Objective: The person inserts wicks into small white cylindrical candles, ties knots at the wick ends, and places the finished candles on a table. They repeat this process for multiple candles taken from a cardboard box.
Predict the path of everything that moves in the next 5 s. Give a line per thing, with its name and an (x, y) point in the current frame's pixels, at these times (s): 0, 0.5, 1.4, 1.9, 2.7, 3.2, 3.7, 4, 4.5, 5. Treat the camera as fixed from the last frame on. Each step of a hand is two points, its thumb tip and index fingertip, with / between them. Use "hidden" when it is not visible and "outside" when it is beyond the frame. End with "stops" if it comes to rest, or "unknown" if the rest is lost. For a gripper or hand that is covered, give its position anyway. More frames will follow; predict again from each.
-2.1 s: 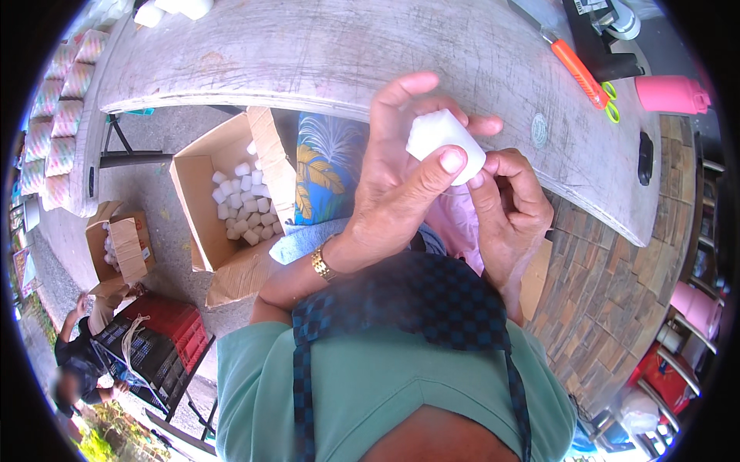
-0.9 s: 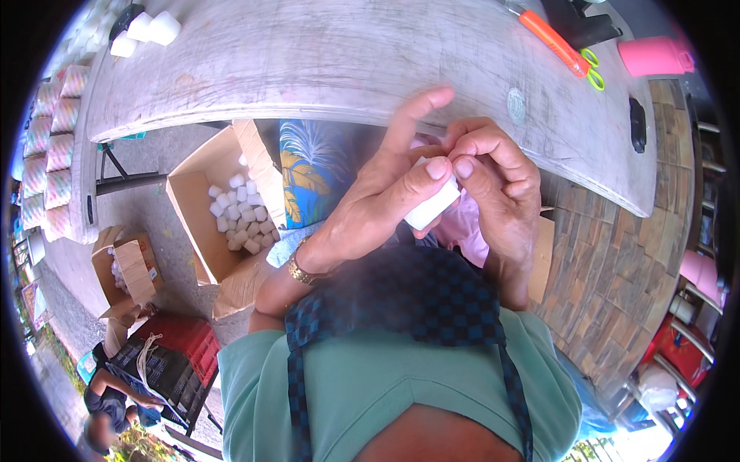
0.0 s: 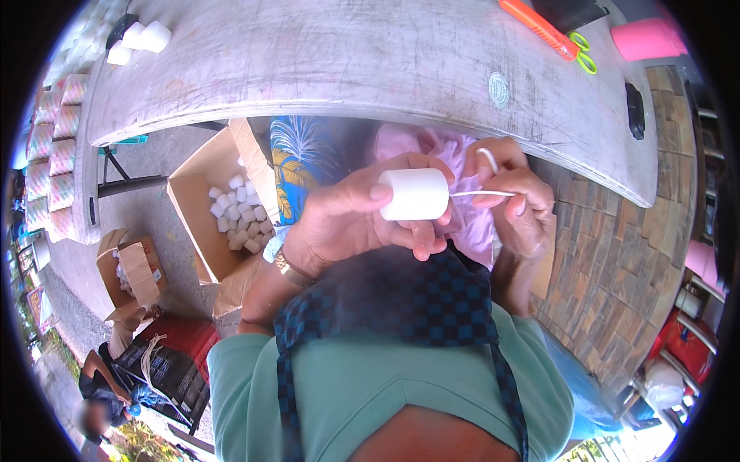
small white candle: (413, 194) (412, 217) (386, 250) (387, 255) (382, 250) (378, 254) (382, 262) (375, 256) (291, 115) (296, 136)
white wick string: (486, 193) (493, 199) (470, 228) (466, 229) (461, 234) (457, 238) (454, 249) (471, 221) (374, 62) (372, 69)
orange utility knife: (533, 23) (533, 23) (533, 23) (533, 23) (533, 23) (533, 23) (533, 23) (533, 23) (508, 4) (487, 10)
left hand: (374, 186)/(444, 169) (357, 213)/(459, 199) (357, 253)/(436, 248) (350, 267)/(430, 251) (347, 265)/(428, 249) (348, 262)/(424, 257) (352, 279)/(420, 268) (348, 286)/(417, 252) (305, 121)/(286, 80) (312, 140)/(291, 102)
right hand: (516, 206)/(477, 204) (519, 201)/(484, 215) (472, 230)/(445, 242) (466, 231)/(440, 243) (449, 234)/(431, 243) (445, 237)/(426, 248) (433, 249)/(428, 257) (480, 222)/(454, 246) (525, 1)/outside (483, 25)/outside

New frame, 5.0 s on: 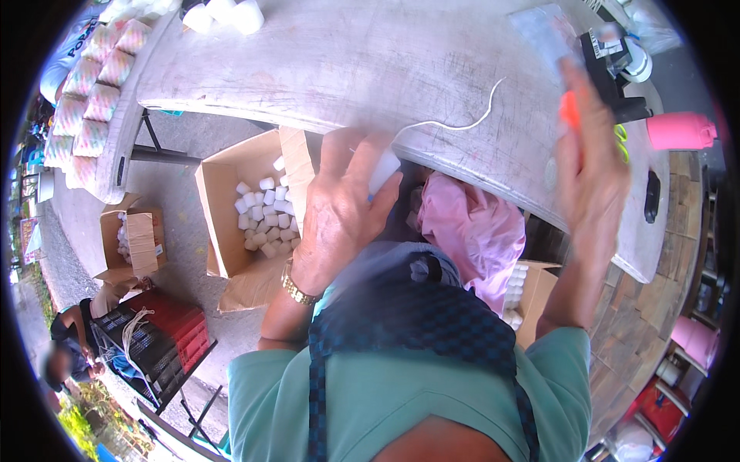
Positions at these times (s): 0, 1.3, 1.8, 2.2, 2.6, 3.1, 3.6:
small white candle: (382, 170) (378, 157) (375, 35) outside hidden hidden hidden
white wick string: (459, 127) (468, 129) (509, 127) (509, 127) hidden hidden hidden
orange utility knife: (570, 110) hidden (572, 125) (599, 138) stops
left hand: (393, 177)/(387, 137) (393, 172)/(398, 140) (382, 44)/(386, 1) outside (355, 4)/outside (292, 229)/(284, 225) (305, 217)/(295, 215)
right hand: (565, 124)/(562, 70) (444, 220)/(423, 166) (573, 139)/(576, 106) (545, 136)/(549, 101) (474, 151)/(466, 130) (502, 153)/(501, 138) (501, 174)/(498, 168)

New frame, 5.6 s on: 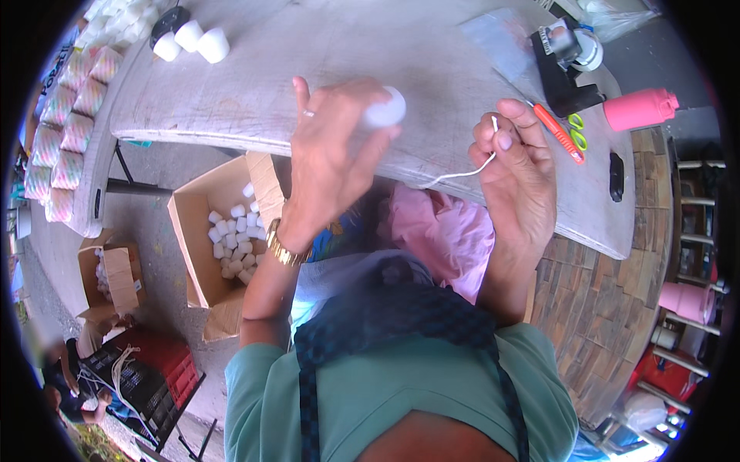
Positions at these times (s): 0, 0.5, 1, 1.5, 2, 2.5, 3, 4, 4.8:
small white candle: (384, 107) (355, 84) (355, 84) (334, 72) (321, 81) (383, 77) (405, 76) stops
white wick string: (476, 171) (471, 153) (452, 158) (450, 160) (456, 157) (464, 165) (472, 169) (450, 177) (444, 172)
left hand: (389, 131)/(384, 98) (472, 190)/(468, 149) (320, 124)/(297, 97) (344, 73)/(333, 37) (352, 93)/(322, 48) (379, 81)/(400, 53) (468, 181)/(470, 143) (442, 190)/(444, 180) (431, 174)/(437, 167)
right hand: (498, 137)/(501, 102) (465, 167)/(473, 129) (501, 159)/(514, 152) (521, 151)/(520, 140) (513, 151)/(509, 141) (506, 160)/(507, 151) (482, 174)/(491, 164) (451, 189)/(467, 170) (445, 177)/(456, 170)

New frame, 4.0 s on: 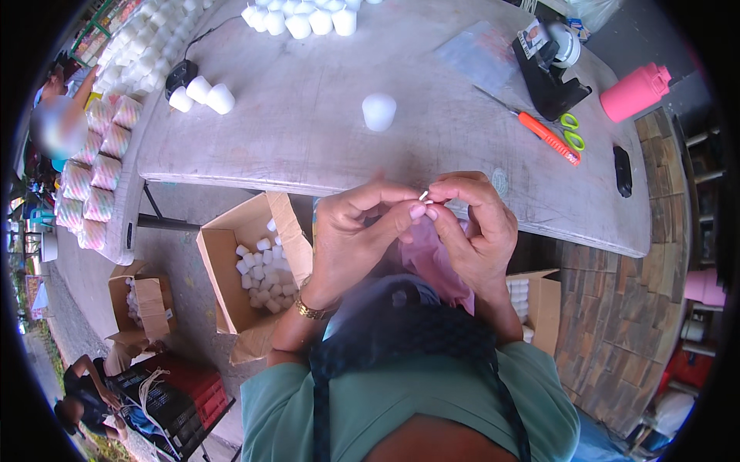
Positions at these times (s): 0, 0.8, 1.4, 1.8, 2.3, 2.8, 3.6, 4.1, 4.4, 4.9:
small white candle: (378, 112) (378, 112) (378, 112) (378, 112) (378, 112) (378, 112) (395, 153) (387, 159) (392, 170) (392, 173)
white wick string: (424, 196) (417, 193) (427, 204) (414, 199) (428, 190) (418, 196) (432, 179) (423, 181) (443, 184) (444, 192)
left hand: (419, 210)/(420, 200) (405, 196)/(411, 189) (408, 206)/(408, 196) (387, 193)/(387, 188) (368, 192)/(366, 187) (398, 189)/(385, 186) (356, 137)/(406, 128) (378, 165)/(386, 116) (404, 190)/(378, 115) (417, 201)/(372, 119)
right hand: (428, 207)/(437, 188) (421, 198)/(424, 190) (437, 213)/(448, 200) (434, 222)/(449, 209) (486, 202)/(507, 195) (427, 203)/(427, 192) (437, 183)/(442, 176) (431, 183)/(427, 171) (439, 193)/(452, 178) (441, 200)/(447, 174)

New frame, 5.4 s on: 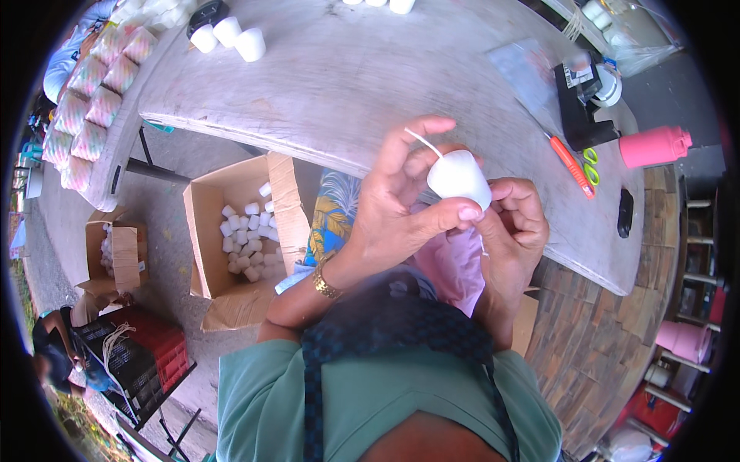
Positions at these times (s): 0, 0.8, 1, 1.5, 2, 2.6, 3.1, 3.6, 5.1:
small white candle: (459, 181) (441, 226) (442, 230) (435, 237) (413, 264) (389, 309) (387, 309) (385, 311) (361, 179)
white wick string: (425, 142) (481, 198) (475, 209) (470, 216) (513, 225) (441, 306) (439, 306) (433, 310) (414, 177)
left hand: (475, 207)/(444, 118) (444, 201)/(465, 181) (431, 206)/(478, 193) (433, 265)/(464, 203) (397, 262)/(455, 253) (362, 325)/(425, 309) (369, 316)/(418, 318) (371, 321)/(412, 325) (373, 196)/(371, 156)
right hand: (472, 207)/(475, 195) (542, 171)/(530, 167) (534, 180)/(523, 183) (487, 216)/(481, 212) (514, 230)/(503, 232) (439, 305)/(434, 298) (437, 303)/(433, 297) (433, 307)/(428, 303) (550, 161)/(561, 141)

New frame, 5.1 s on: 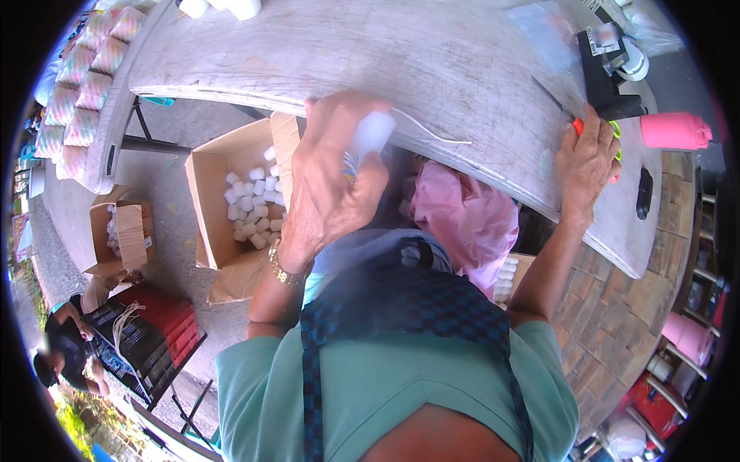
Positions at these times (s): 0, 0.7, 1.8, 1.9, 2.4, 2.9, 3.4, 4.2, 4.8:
small white candle: (371, 135) (389, 147) (391, 152) (376, 150) (363, 4) hidden hidden hidden hidden
white wick string: (432, 134) (440, 101) (441, 98) (440, 98) (440, 98) (520, 69) (497, 75) hidden hidden
orange utility knife: (579, 127) (473, 172) hidden hidden (559, 103) (575, 124) stops
left hand: (385, 155)/(383, 110) (380, 158)/(398, 114) (379, 163)/(400, 125) (369, 158)/(389, 118) (374, 21)/outside outside outside outside (178, 96)/(167, 76)
right hand: (573, 129)/(586, 110) (479, 202)/(483, 143) (447, 226)/(432, 164) (455, 233)/(441, 171) (569, 123)/(567, 90) (504, 105)/(502, 97) (511, 93)/(508, 82) (517, 242)/(514, 241) (485, 180)/(486, 180)

